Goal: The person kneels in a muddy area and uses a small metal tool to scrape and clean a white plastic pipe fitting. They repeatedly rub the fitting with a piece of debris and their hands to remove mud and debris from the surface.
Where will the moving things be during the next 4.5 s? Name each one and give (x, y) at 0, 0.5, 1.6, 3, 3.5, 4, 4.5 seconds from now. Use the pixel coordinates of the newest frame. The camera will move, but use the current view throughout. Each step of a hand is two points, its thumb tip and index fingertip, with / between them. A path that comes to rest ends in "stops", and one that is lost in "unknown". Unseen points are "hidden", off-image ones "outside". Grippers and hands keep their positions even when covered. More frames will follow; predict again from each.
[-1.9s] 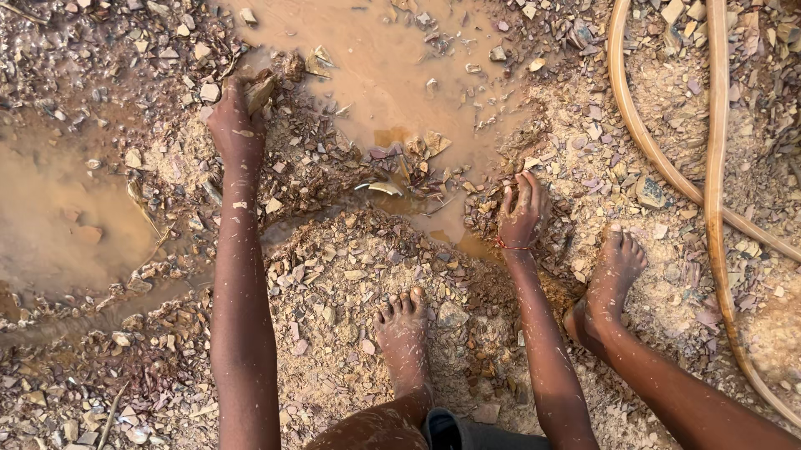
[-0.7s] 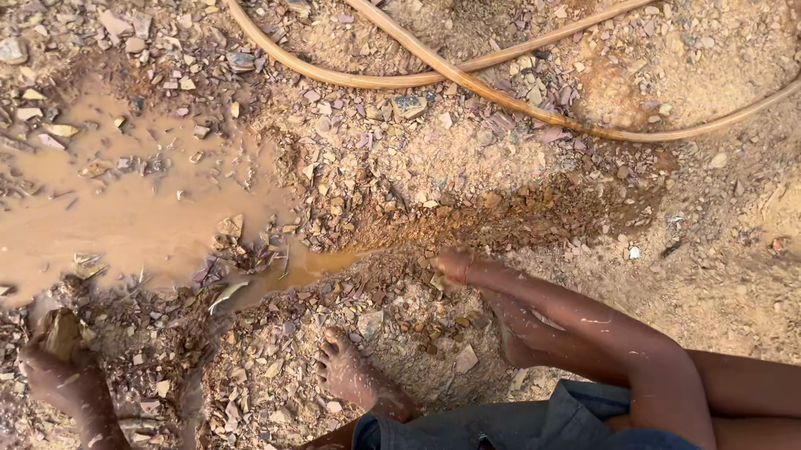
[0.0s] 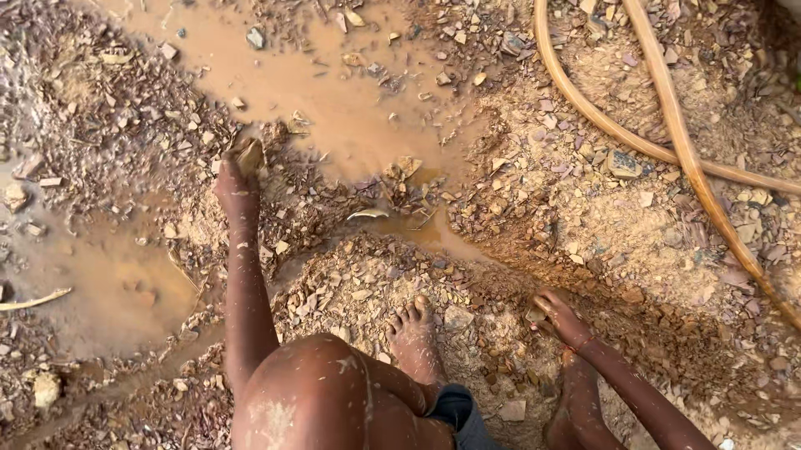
flat tan stone: (248, 156) (259, 149) (257, 139) (260, 138) (257, 135) stops
large curved plastic pipe shard: (368, 214) (368, 214) (379, 198) (370, 196) stops
left hand: (242, 164)/(226, 149) (255, 154)/(238, 138) (258, 151)/(242, 130) (263, 152)/(239, 129) (259, 151)/(237, 129) stops
right hand: (522, 318)/(518, 288) (539, 301)/(534, 296) (413, 210)/(414, 207) (414, 208)/(414, 204) stops

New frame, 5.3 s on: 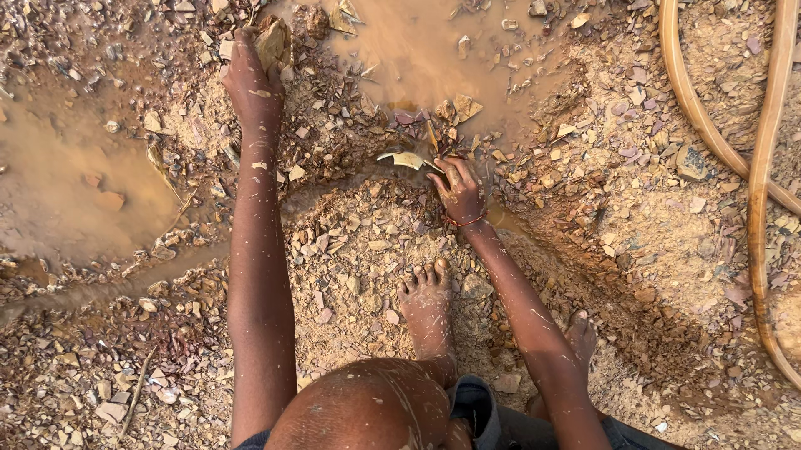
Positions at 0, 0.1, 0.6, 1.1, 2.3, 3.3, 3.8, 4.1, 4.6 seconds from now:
flat tan stone: (273, 45) (273, 45) (273, 46) (272, 45) hidden (256, 81) (243, 74) stops
large curved plastic pipe shard: (408, 160) (409, 161) (375, 123) stops
left hand: (270, 63)/(252, 31) (271, 64)/(250, 31) (269, 63)/(252, 30) (264, 64)/(251, 32) (294, 86)/(272, 41) (270, 111)/(225, 53) outside (722, 120)/(732, 74) (679, 135)/(687, 92)
right hand: (432, 176)/(438, 160) (431, 178)/(441, 161) (514, 186)/(513, 180) (775, 193)/(770, 191) (636, 325)/(644, 335) (641, 299)/(656, 325) outside (794, 205)/outside (793, 181)/outside

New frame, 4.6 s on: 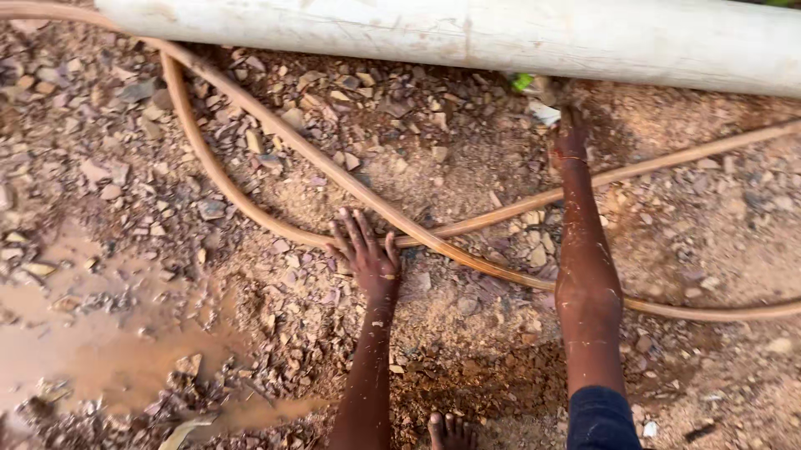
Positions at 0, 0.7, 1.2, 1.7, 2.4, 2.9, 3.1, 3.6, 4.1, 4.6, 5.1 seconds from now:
pointed white plastic shard: (544, 112) (473, 245) (337, 275) (284, 374) (264, 375) (262, 376) (267, 373) (276, 373) (277, 367) (275, 368) (274, 374)
left hand: (390, 232)/(359, 211) (388, 243)/(357, 223) (282, 335)/(272, 321) (244, 446)/(237, 444) (261, 413)/(253, 409) (247, 387)/(265, 392) (257, 377)/(270, 387) (256, 379)/(267, 386) (259, 376)/(271, 384) (252, 384)/(267, 387) (254, 382)/(271, 385)
right hand: (547, 114)/(558, 86) (488, 244)/(491, 238) (341, 282)/(337, 272) (293, 374)/(285, 373) (280, 375)/(273, 373) (277, 372)/(275, 369) (274, 375)/(275, 371) (303, 390)/(258, 373) (285, 378)/(273, 372) (295, 367)/(281, 362) (293, 384)/(272, 375)

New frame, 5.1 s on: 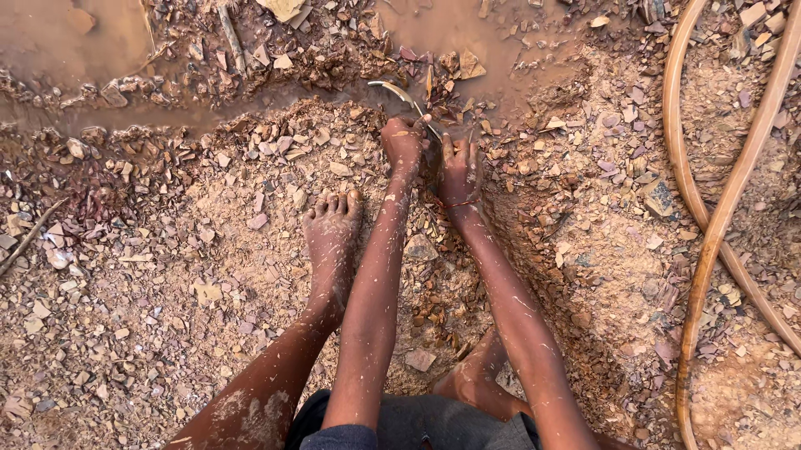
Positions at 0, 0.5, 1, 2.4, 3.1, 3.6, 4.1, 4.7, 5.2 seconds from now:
large curved plastic pipe shard: (394, 90) (394, 90) (394, 90) (394, 90) (394, 90) (394, 90) (394, 90) (411, 84) (401, 81)
pointed white plastic shard: (434, 130) (440, 132) (439, 130) (437, 127) (436, 128) (437, 131) (439, 135) (492, 153) (545, 153)
left hand: (430, 115)/(423, 131) (428, 116)/(421, 133) (420, 119)/(417, 122) (430, 112)/(421, 117) (428, 112)/(422, 118) (422, 115)/(418, 116) (424, 116)/(419, 119) (391, 89)/(391, 71) (394, 71)/(391, 60)
right hand: (444, 158)/(448, 133) (437, 159)/(460, 127) (445, 146)/(466, 123) (438, 140)/(447, 143) (444, 149)/(447, 130) (441, 151)/(449, 126) (442, 146)/(442, 126) (498, 159)/(502, 153) (426, 121)/(430, 106)

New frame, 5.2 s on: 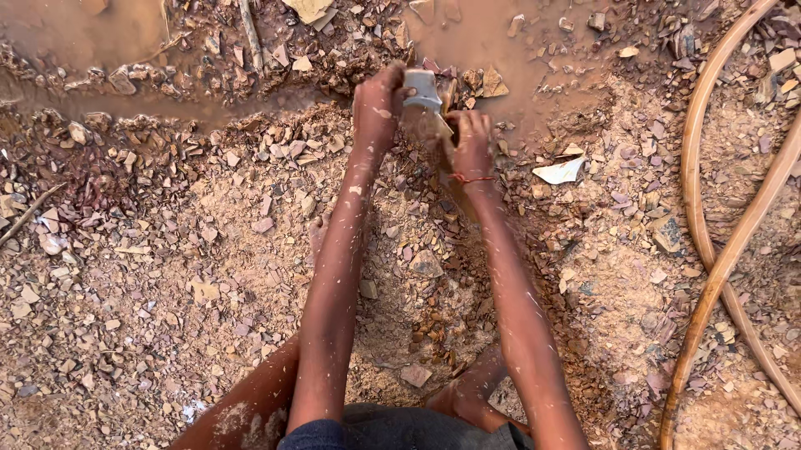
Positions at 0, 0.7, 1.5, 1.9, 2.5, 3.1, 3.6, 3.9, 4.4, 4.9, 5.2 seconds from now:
large curved plastic pipe shard: (422, 91) (422, 84) (420, 95) (454, 82) (495, 111) (488, 130) (480, 130) (458, 137) (418, 99) (431, 111) (428, 105)
small square cream plastic shard: (439, 125) (569, 150) stops
left hand: (416, 81)/(414, 70) (409, 82)/(415, 74) (395, 96)/(405, 80) (441, 64)/(440, 66) (491, 84)/(475, 65) (480, 91)/(481, 74) (470, 99)/(471, 74) (458, 110)/(450, 88) (395, 80)/(408, 77) (404, 104)/(405, 98) (405, 95)/(406, 91)
right hand: (443, 133)/(449, 118) (437, 111)/(438, 69) (429, 106)/(435, 101) (485, 67)/(472, 78) (534, 82)/(512, 108) (525, 97)/(500, 128) (511, 101)/(491, 131) (484, 112)/(464, 128) (439, 111)/(438, 103) (438, 122)/(443, 115) (436, 119)/(441, 113)

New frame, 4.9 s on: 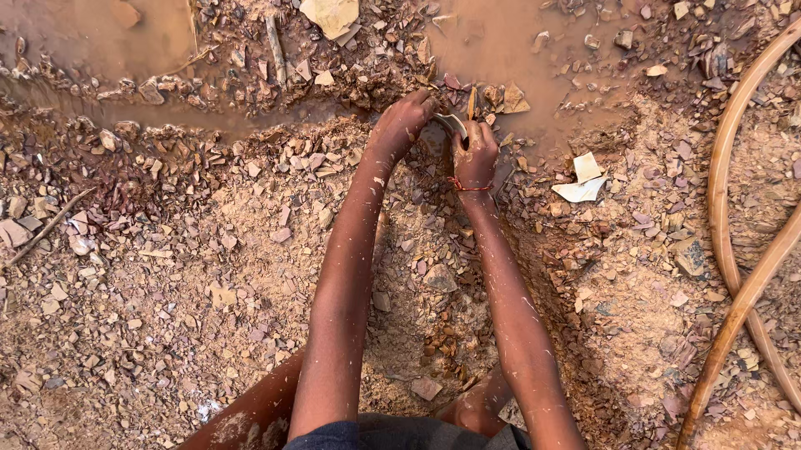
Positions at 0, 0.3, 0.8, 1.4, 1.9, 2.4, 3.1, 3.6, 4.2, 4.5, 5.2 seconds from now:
left hand: (426, 113)/(427, 107) (427, 104)/(428, 100) (423, 112)/(430, 96) (423, 111)/(429, 100) (419, 112)/(430, 95) (419, 109)/(428, 101) (411, 91)/(418, 82) (435, 102)/(448, 88) (415, 116)/(430, 95) (412, 110)/(424, 89) (420, 108)/(423, 80)
right hand: (458, 132)/(464, 126) (456, 130)/(462, 123) (456, 132)/(459, 118) (455, 128)/(456, 116) (457, 127)/(458, 119) (450, 144)/(455, 125) (514, 148)/(522, 135) (571, 159)/(584, 145) (465, 120)/(467, 89) (461, 133)/(460, 97) (451, 144)/(461, 106)

